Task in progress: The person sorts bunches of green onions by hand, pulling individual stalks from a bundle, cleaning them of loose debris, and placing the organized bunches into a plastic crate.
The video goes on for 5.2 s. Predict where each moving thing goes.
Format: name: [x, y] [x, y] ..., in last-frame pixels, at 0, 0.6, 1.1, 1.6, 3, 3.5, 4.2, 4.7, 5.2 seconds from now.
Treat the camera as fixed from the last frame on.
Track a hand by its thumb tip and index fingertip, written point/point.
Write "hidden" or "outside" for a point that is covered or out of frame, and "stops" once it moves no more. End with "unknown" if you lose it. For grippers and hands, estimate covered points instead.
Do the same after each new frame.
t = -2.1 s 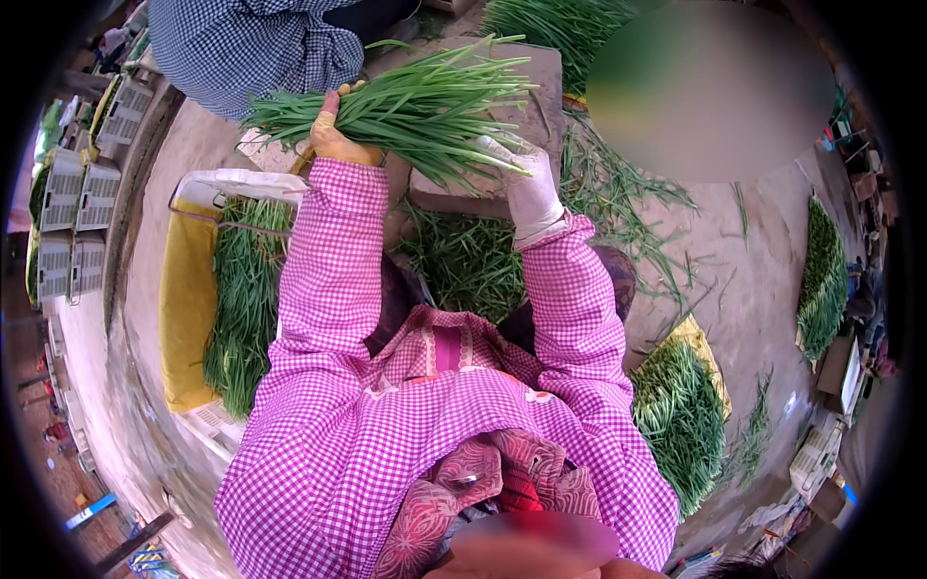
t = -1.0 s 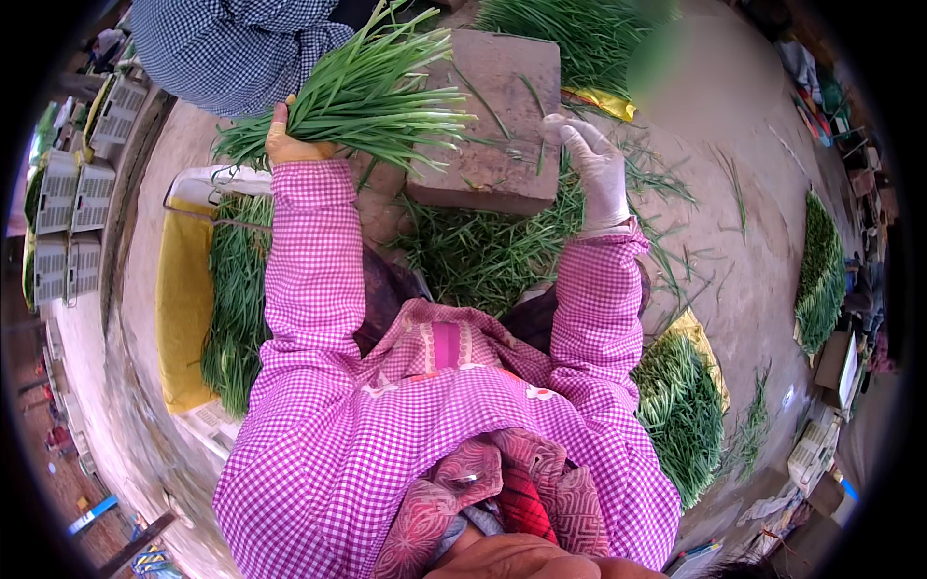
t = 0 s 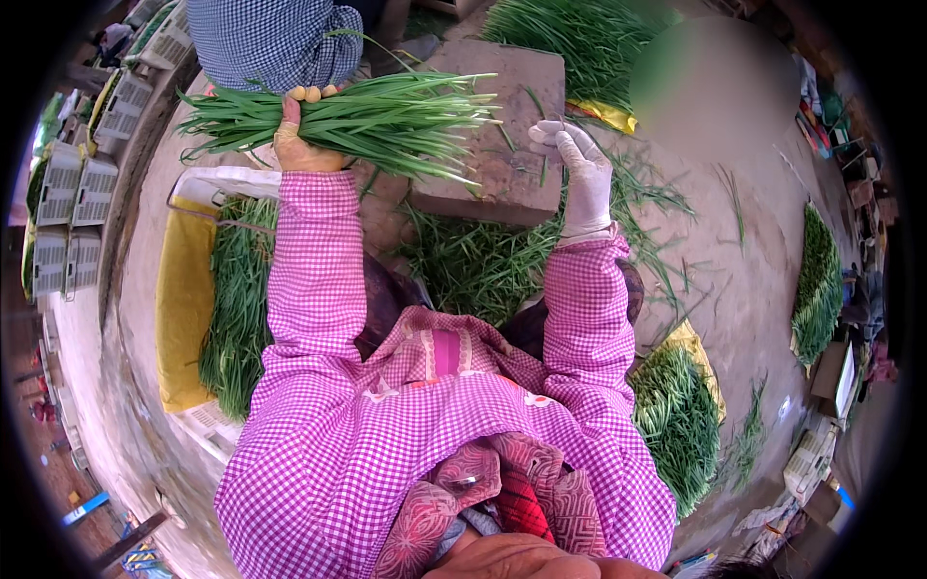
bunch of green onions: [348, 119] [353, 131] [323, 136] [325, 135] [334, 144] [353, 131] [565, 145] [601, 158] [604, 154]
left hand: [287, 101]/[297, 95] [337, 105]/[340, 130] [266, 112]/[276, 135] [284, 110]/[290, 135] [249, 128]/[260, 133] [366, 105]/[379, 111] [462, 131]/[467, 97] [459, 180]/[464, 175] [508, 207]/[503, 196]
right hand: [560, 133]/[544, 125] [462, 163]/[482, 149] [557, 142]/[560, 132] [474, 171]/[480, 156] [502, 166]/[500, 156] [456, 185]/[488, 116] [551, 142]/[556, 115] [611, 153]/[601, 107] [607, 155]/[602, 108]

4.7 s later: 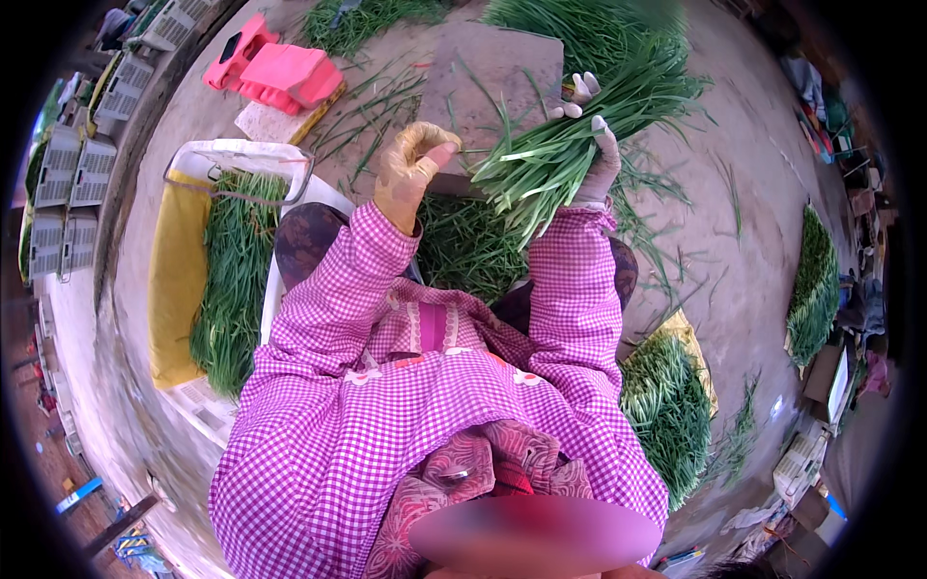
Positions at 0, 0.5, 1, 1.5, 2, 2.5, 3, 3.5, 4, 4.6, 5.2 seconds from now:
bunch of green onions: [591, 130] [594, 125] [627, 151] [621, 147] [615, 141] [639, 159] [637, 157] [624, 151] [618, 150] [627, 156] [627, 158]
left hand: [448, 148]/[454, 144] [497, 175]/[492, 165] [433, 170]/[446, 143] [524, 181]/[528, 167] [527, 177]/[529, 158] [430, 148]/[425, 123] [463, 165]/[464, 161] [511, 147]/[513, 139] [542, 165]/[540, 141] [501, 183]/[501, 152] [482, 170]/[473, 123]
right hand: [601, 125]/[593, 82] [596, 126]/[593, 82] [656, 143]/[653, 103] [644, 140]/[640, 96] [636, 137]/[632, 90] [679, 157]/[674, 116] [671, 154]/[665, 109] [654, 143]/[640, 93] [648, 142]/[630, 87] [659, 149]/[647, 104] [657, 152]/[643, 101]

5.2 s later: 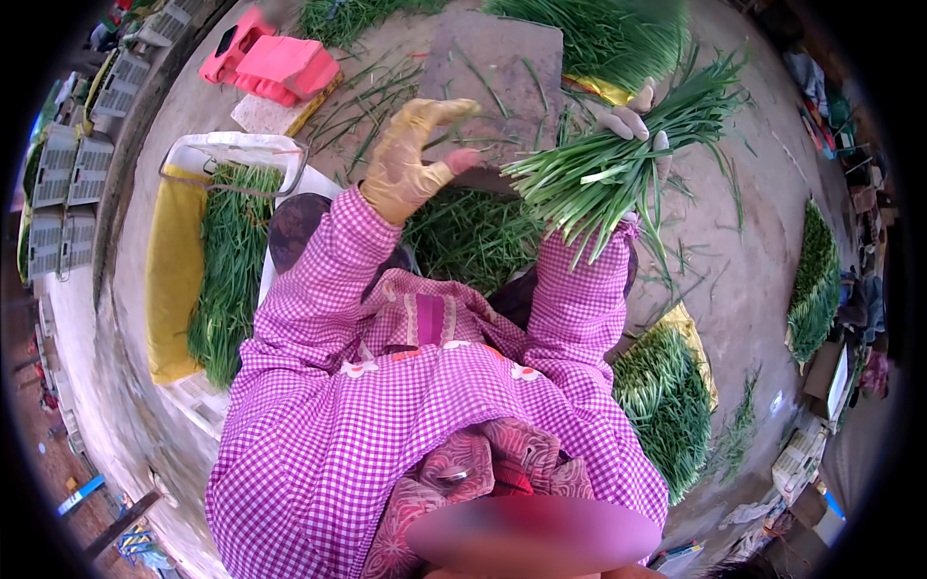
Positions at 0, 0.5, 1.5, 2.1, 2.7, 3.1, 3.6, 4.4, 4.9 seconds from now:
bunch of green onions: [629, 148] [636, 153] [569, 110] [489, 100] [414, 100] [457, 99] [429, 109] [406, 110] [406, 110]
left hand: [478, 159]/[469, 111] [440, 181]/[446, 165] [492, 171]/[533, 148] [484, 224]/[494, 190] [444, 168]/[444, 163] [463, 199]/[455, 150] [449, 202]/[468, 183] [435, 182]/[435, 179] [429, 181]/[437, 179]
right hand: [659, 142]/[646, 90] [677, 145]/[666, 105] [549, 137]/[532, 82] [465, 135]/[462, 111] [453, 140]/[450, 113] [452, 143]/[445, 130] [448, 152]/[439, 144] [422, 166]/[451, 142] [443, 159]/[448, 147]

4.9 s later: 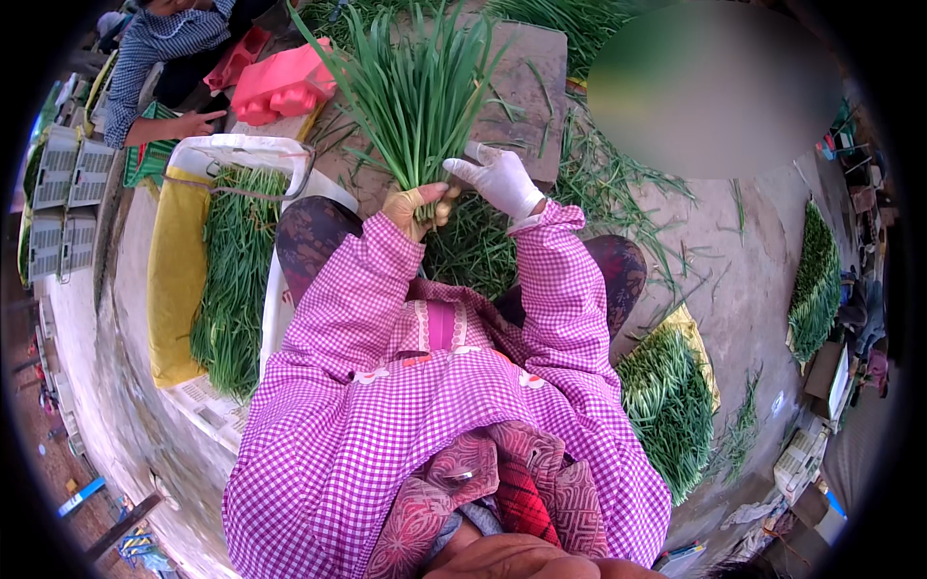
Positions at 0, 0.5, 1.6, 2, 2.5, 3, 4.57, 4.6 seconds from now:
bunch of green onions: [414, 113] [407, 109] [407, 113] [380, 115] [412, 116] [440, 122] [381, 115] [381, 114]
left hand: [437, 185]/[445, 182] [446, 184]/[442, 178] [422, 171]/[433, 182] [413, 175]/[420, 175] [441, 182]/[440, 183] [460, 203]/[455, 195] [414, 170]/[417, 172] [414, 171]/[418, 173]
right hand: [451, 162]/[455, 150] [447, 147]/[451, 152] [462, 141]/[460, 147] [438, 175]/[435, 174] [484, 140]/[469, 142] [499, 151]/[505, 141] [449, 174]/[455, 158] [440, 181]/[448, 161]

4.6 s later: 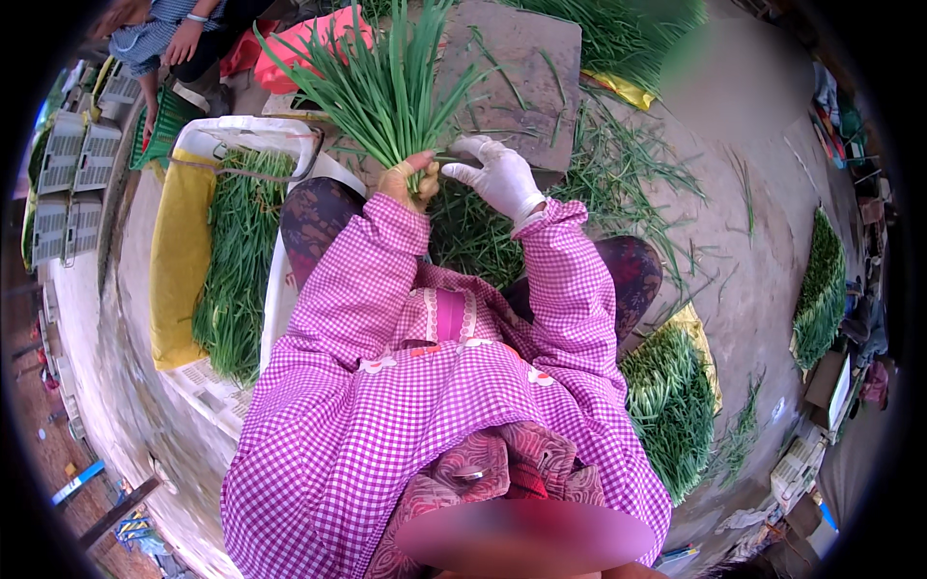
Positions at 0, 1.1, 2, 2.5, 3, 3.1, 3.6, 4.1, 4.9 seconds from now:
bunch of green onions: [391, 98] [394, 99] [411, 101] [408, 98] [405, 99] [405, 101] [418, 101] [406, 98] [430, 101]
left hand: [424, 156]/[427, 158] [410, 155]/[417, 157] [428, 159]/[435, 160] [425, 164]/[433, 164] [435, 159]/[436, 170] [434, 157]/[440, 165] [430, 170]/[440, 171] [429, 158]/[439, 159] [453, 174]/[450, 167]
right hand: [450, 166]/[458, 147] [452, 202]/[448, 195] [445, 169]/[453, 168] [439, 181]/[453, 177] [428, 252]/[423, 247] [442, 230]/[436, 221] [467, 140]/[468, 145] [489, 130]/[481, 151] [553, 112]/[544, 112]

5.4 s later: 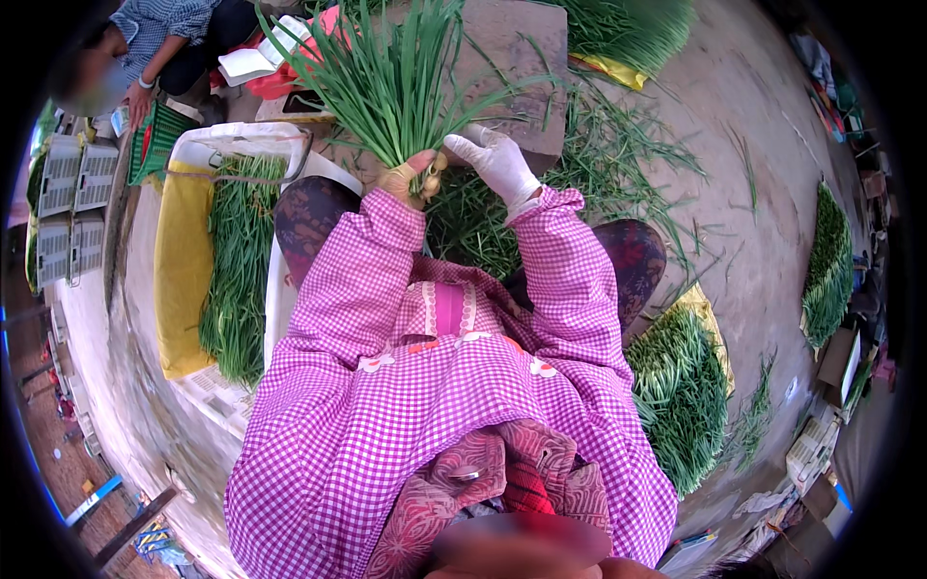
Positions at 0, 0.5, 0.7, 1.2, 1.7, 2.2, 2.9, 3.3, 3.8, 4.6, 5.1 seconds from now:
bunch of green onions: [398, 93] [409, 96] [405, 99] [409, 100] [414, 100] [395, 95] [389, 79] [383, 43] [608, 82] [549, 86] [467, 92]
left hand: [427, 151]/[431, 145] [440, 162]/[446, 152] [430, 162]/[435, 152] [420, 173]/[438, 165] [441, 167]/[443, 159] [425, 150]/[428, 150] [417, 125]/[422, 130] [389, 83]/[392, 91] [510, 90]/[515, 64] [515, 146]/[510, 114] [474, 132]/[510, 110]
right hand: [449, 139]/[452, 135] [443, 146]/[453, 139] [454, 135]/[457, 132] [515, 98]/[517, 92] [468, 125]/[481, 121] [471, 134]/[465, 126] [447, 179]/[438, 171] [434, 209]/[440, 196] [531, 91]/[515, 91] [527, 126]/[512, 109] [444, 162]/[424, 156]

